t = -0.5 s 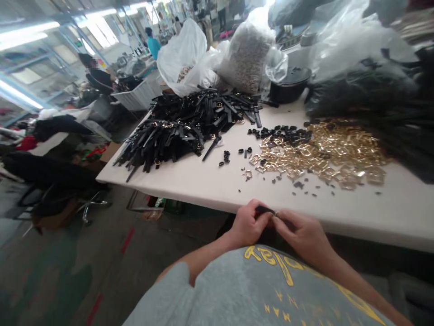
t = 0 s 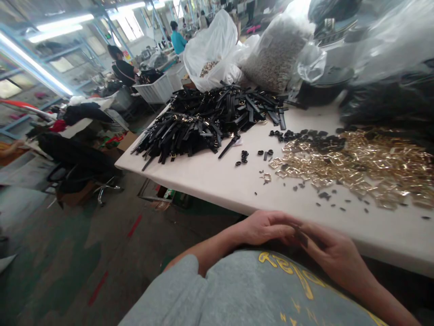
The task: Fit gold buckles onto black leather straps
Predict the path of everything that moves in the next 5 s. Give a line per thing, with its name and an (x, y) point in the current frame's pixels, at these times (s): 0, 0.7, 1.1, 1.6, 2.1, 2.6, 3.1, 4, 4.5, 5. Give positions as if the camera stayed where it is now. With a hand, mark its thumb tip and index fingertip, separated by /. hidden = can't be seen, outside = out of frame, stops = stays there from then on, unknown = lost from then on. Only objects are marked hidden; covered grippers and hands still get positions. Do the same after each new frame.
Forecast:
black leather strap with gold buckle: (298, 232) (295, 216) (309, 204) (330, 170) (325, 176) (322, 178) (316, 178) (308, 204) (307, 201) (306, 196)
small black keeper loop: hidden hidden hidden hidden (262, 152) (308, 190) (309, 192) (307, 203) stops
left hand: (300, 233)/(302, 224) (294, 219)/(290, 219) (306, 214)/(301, 212) (294, 189)/(292, 189) (262, 154)/(262, 155) (312, 190)/(297, 188) (313, 191)/(300, 191) (308, 205)/(301, 200) stops
right hand: (295, 232)/(300, 244) (310, 211)/(311, 211) (304, 213)/(297, 209) (329, 197)/(313, 197) (324, 197)/(318, 205) (321, 197)/(316, 205) (315, 201)/(313, 210) (314, 216)/(316, 224) (312, 213)/(315, 222) (311, 211)/(316, 222)

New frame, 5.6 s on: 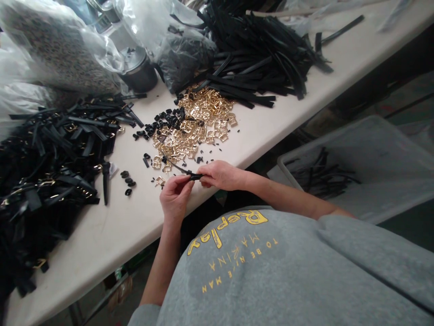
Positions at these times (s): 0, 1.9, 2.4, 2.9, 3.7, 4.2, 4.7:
black leather strap with gold buckle: (189, 173) (190, 170) (190, 168) (188, 169) (183, 171) (183, 177) (181, 165)
right hand: (203, 181)/(205, 185) (200, 183)/(195, 182) (200, 176)/(189, 172) (199, 181)/(191, 174) (200, 176)/(199, 178) stops

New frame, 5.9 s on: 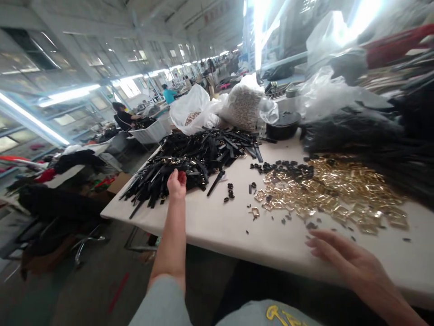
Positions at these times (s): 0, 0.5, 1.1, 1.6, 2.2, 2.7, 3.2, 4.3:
black leather strap: hidden hidden outside (316, 226) (312, 246) (313, 252) (304, 251) (298, 250)
right hand: (314, 240)/(310, 234) (327, 234)/(319, 231) outside (351, 242)/(351, 258) (311, 251)/(307, 241) (318, 254)/(311, 255) (313, 256)/(312, 264) (305, 263)/(300, 234)

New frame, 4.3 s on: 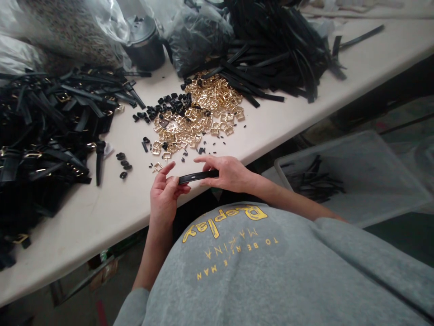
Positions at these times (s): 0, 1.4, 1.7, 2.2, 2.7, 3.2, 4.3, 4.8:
black leather strap: (195, 177) (194, 182) (193, 187) (185, 187) (203, 165) (205, 166) (194, 151) (178, 152)
small black keeper loop: (123, 175) (123, 175) (123, 175) (123, 175) (123, 175) (124, 174) (142, 158) (168, 153)
left hand: (179, 176)/(174, 165) (174, 196)/(169, 199) (182, 195)/(181, 198) (175, 191)/(179, 192) (105, 193)/(105, 196) (126, 176)/(126, 176) (140, 157)/(138, 161) (165, 152)/(164, 155)
right hand: (202, 182)/(194, 163) (216, 178)/(209, 174) (195, 192)/(192, 184) (187, 187)/(186, 187) (203, 166)/(204, 169) (206, 166)/(207, 168) (193, 153)/(194, 156) (179, 151)/(184, 154)

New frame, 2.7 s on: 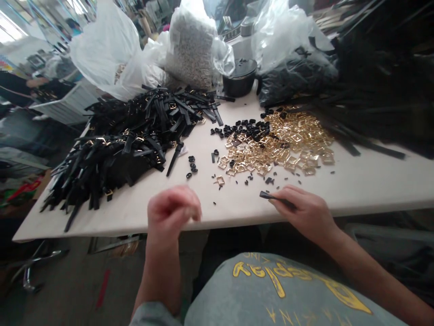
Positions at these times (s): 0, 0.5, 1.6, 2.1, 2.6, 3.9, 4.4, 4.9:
black leather strap: (273, 197) (270, 198) (274, 182) (258, 177) (267, 199) (274, 219) (277, 219) (280, 235)
small black keeper loop: (189, 176) (189, 175) (221, 170) (247, 175) (258, 197) (270, 216) hidden hidden
left hand: (191, 191)/(185, 193) (190, 177)/(189, 177) (222, 169)/(214, 171) (246, 173)/(241, 174) (261, 198)/(252, 190) (269, 218)/(257, 215) (275, 222)/(266, 221) (272, 227)/(262, 229)
right hand: (272, 198)/(271, 202) (273, 199)/(271, 202) (274, 184)/(272, 186) (265, 178)/(262, 181) (277, 203)/(270, 203) (284, 224)/(282, 230) (280, 223)/(270, 214) (289, 237)/(290, 246)

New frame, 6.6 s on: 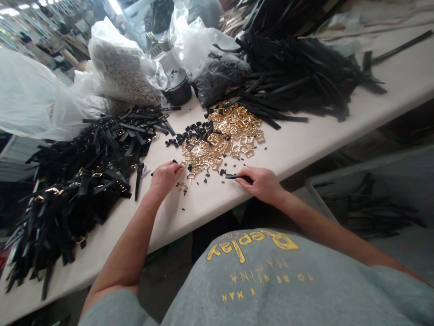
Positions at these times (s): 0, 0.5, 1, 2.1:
black leather strap: (237, 177) (232, 174) (230, 182) (230, 193)
gold buckle: (182, 168) (199, 172) (218, 181) (226, 191)
left hand: (182, 169)/(183, 171) (200, 170)/(197, 169) (215, 179)/(211, 174) (226, 191)/(219, 184)
right hand: (239, 179)/(238, 180) (231, 177)/(231, 177) (229, 186)/(227, 184) (237, 196)/(235, 199)

